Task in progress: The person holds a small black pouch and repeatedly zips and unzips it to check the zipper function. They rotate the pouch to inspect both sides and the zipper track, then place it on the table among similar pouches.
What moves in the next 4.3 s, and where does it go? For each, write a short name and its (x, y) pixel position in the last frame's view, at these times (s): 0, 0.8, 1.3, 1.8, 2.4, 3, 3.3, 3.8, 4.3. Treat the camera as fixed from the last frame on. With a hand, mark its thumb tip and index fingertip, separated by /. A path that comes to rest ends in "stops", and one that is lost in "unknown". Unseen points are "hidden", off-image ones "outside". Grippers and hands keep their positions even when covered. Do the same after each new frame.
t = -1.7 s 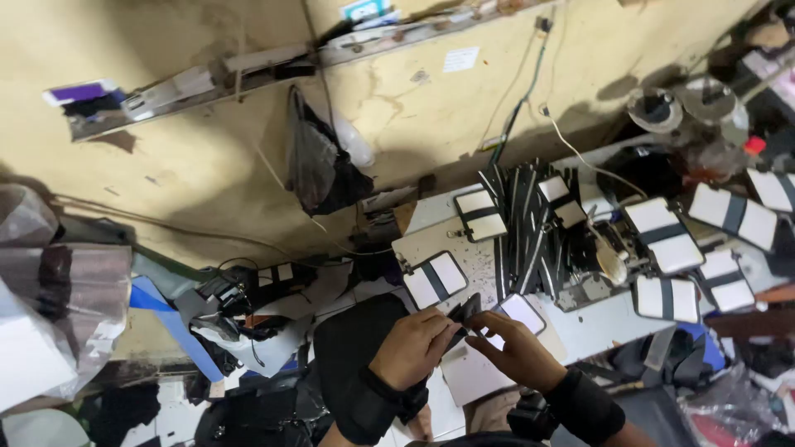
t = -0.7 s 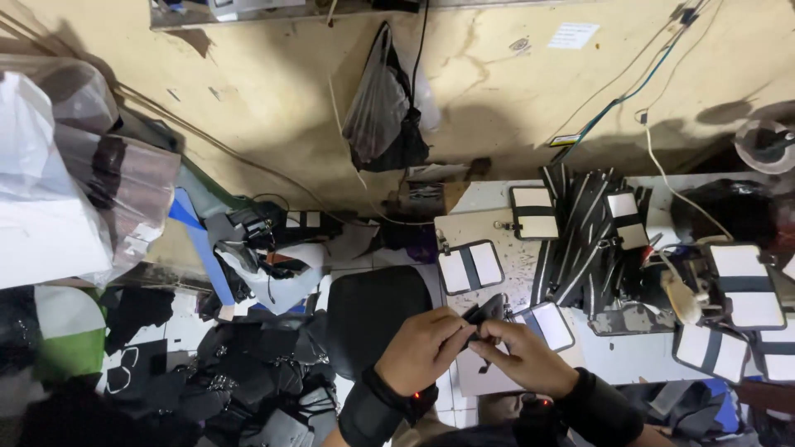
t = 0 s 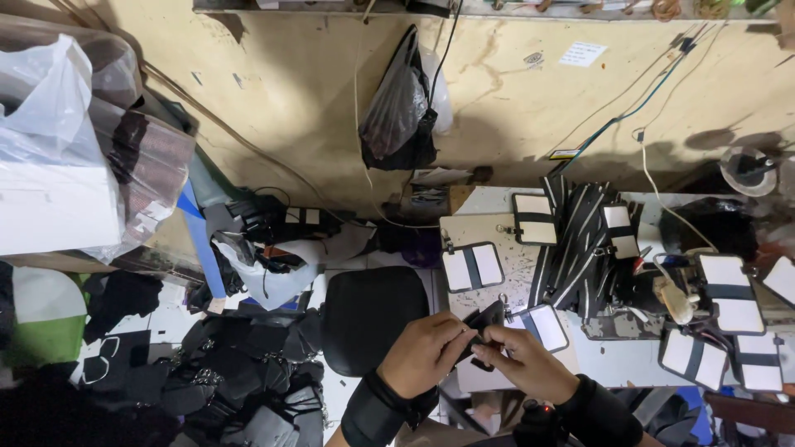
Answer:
small black zippered pouch: (478, 327) (508, 314) (546, 345) (563, 374) (561, 378) (537, 363) (514, 358) (510, 361) (539, 372)
left hand: (471, 335)/(465, 340) (508, 326)/(495, 332) (538, 346)/(545, 348) (561, 358)/(567, 352) (558, 363)/(564, 356) (532, 352)/(542, 344) (510, 344)/(519, 339) (503, 350)/(514, 345) (539, 358)/(547, 351)
right hand: (476, 349)/(486, 362) (513, 336)/(521, 348) (564, 343)/(566, 350) (587, 337)/(577, 335) (587, 343)/(577, 343) (563, 333)/(556, 335) (541, 331)/(534, 332) (535, 333)/(528, 334) (565, 338)/(562, 342)

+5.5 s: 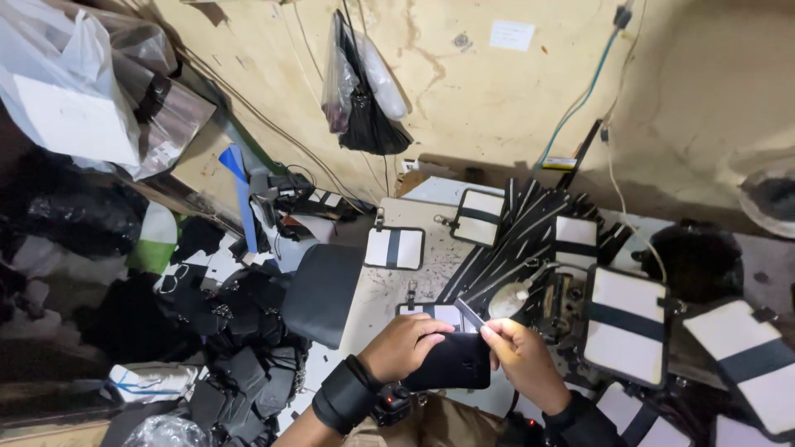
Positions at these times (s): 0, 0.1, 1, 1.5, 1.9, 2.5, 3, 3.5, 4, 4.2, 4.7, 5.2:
small black zippered pouch: (447, 360) (446, 362) (435, 365) (433, 364) (447, 351) (444, 344) (441, 343) (440, 347) (436, 353) stops
left hand: (442, 335)/(453, 331) (444, 339)/(453, 333) (436, 345)/(452, 335) (445, 334)/(424, 347) (443, 305)/(450, 309) (439, 311)/(452, 316) (443, 324)/(449, 321) (437, 323)/(448, 320) (436, 329)/(442, 322) (436, 331)/(441, 321) (433, 334)/(437, 319) (431, 343)/(430, 316)
right hand: (484, 331)/(481, 346) (481, 330)/(490, 358) (471, 339)/(469, 345) (467, 342)/(469, 350) (482, 330)/(483, 341) (483, 320)/(483, 329) (483, 320)/(480, 328) (486, 315)/(480, 313) (478, 335)/(471, 342) (478, 335)/(471, 339) (480, 317)/(478, 321) (466, 322)/(459, 326)

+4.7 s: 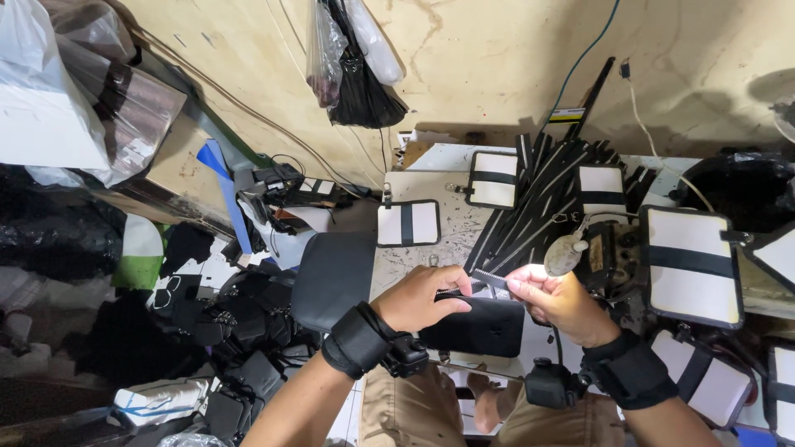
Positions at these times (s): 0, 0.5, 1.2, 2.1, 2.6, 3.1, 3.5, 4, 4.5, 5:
left hand: (469, 308)/(470, 292) (468, 318)/(462, 289) (467, 319)/(465, 294) (467, 316)/(471, 286) (468, 312)/(475, 300) (471, 312)/(475, 305) (477, 310)/(483, 301) (480, 309)/(485, 288) (482, 307)/(487, 295) (492, 303)/(497, 294)
right hand: (512, 285)/(510, 289) (500, 292)/(493, 297) (497, 297)/(490, 305) (497, 292)/(493, 303) (505, 295)/(495, 298) (500, 300)/(494, 304) (496, 298)/(489, 304) (492, 297)/(487, 307) (493, 297)/(495, 310) (501, 291)/(503, 298)

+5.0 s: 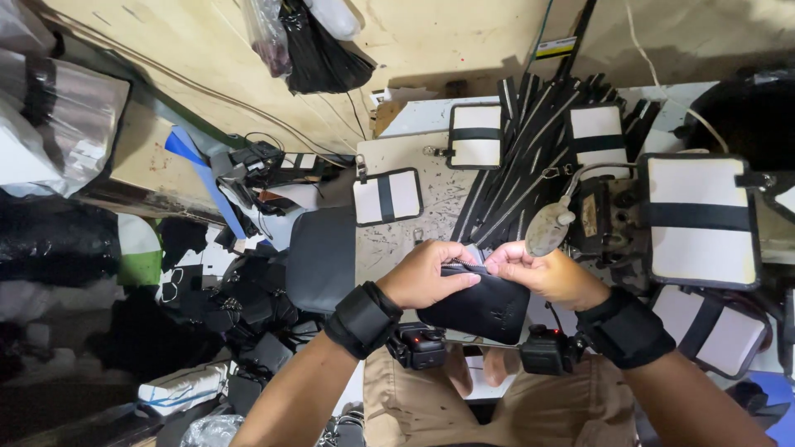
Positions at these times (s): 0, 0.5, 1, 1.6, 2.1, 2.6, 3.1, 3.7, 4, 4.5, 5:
left hand: (477, 279)/(483, 268) (477, 279)/(483, 270) (474, 276)/(479, 266) (461, 276)/(469, 266) (458, 271)/(465, 261) (457, 272)/(464, 261) (460, 275)/(466, 264) (464, 280)/(470, 267) (463, 281)/(469, 269) (454, 266)/(452, 258) (475, 263)/(475, 253)
right hand: (487, 264)/(490, 271) (489, 260)/(489, 264) (490, 257)/(490, 263) (498, 257)/(506, 269) (502, 254)/(505, 266) (500, 254)/(502, 269) (499, 269)/(501, 267) (481, 276)/(483, 281) (467, 277)/(467, 277) (487, 258)/(488, 257) (491, 270)/(491, 279)

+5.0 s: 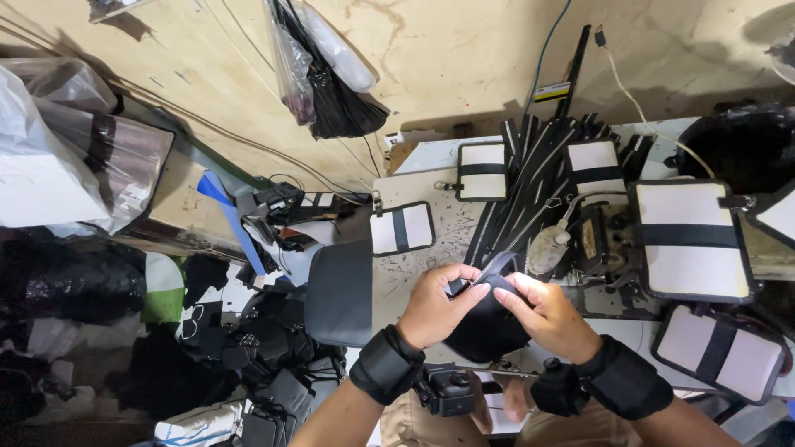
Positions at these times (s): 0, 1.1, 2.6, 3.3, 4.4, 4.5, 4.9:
small black zippered pouch: (487, 317) (492, 318) (490, 313) (482, 335) (479, 307) stops
left hand: (485, 285)/(484, 276) (470, 301)/(460, 309) (485, 293)/(482, 289) (485, 307)/(486, 297) (473, 290)/(471, 286) stops
right hand: (500, 293)/(501, 302) (504, 289)/(523, 307) (507, 285)/(513, 301) (502, 287)/(510, 289) (506, 289)/(495, 281) stops

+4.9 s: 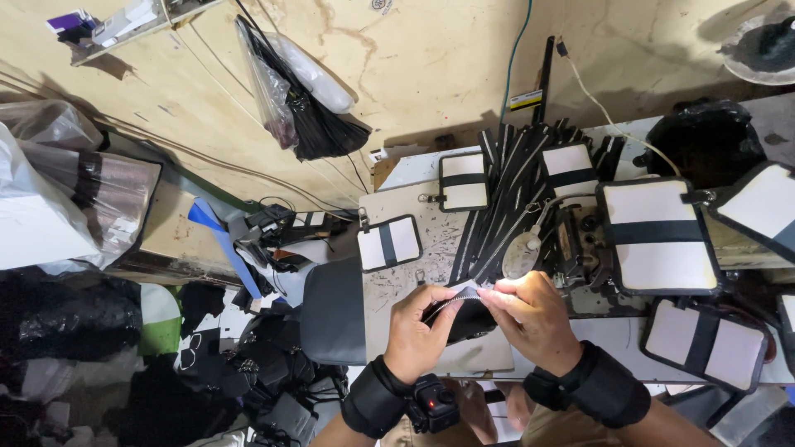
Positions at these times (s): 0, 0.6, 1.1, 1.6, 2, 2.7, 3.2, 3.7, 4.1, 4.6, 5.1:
small black zippered pouch: (466, 315) (466, 316) (469, 321) (473, 323) (474, 323) (474, 324) (475, 328) (476, 327) (477, 326) (475, 331) (470, 343)
left hand: (458, 300)/(456, 298) (462, 307)/(466, 300) (466, 312)/(469, 308) (465, 313)/(471, 310) (465, 313)/(469, 309) (469, 316)/(468, 314) (462, 319)/(469, 315) (472, 315)/(467, 312) (473, 311)/(473, 311) (471, 302)/(470, 298) (461, 287)/(466, 293)
right hand: (486, 301)/(481, 294) (485, 309)/(482, 301) (486, 320)/(485, 304) (486, 321)/(484, 309) (487, 321)/(490, 311) (485, 323)/(487, 313) (484, 324)/(485, 314) (481, 320)/(484, 312) (479, 322)/(485, 311) (478, 316)/(477, 309) (489, 302)/(485, 299)

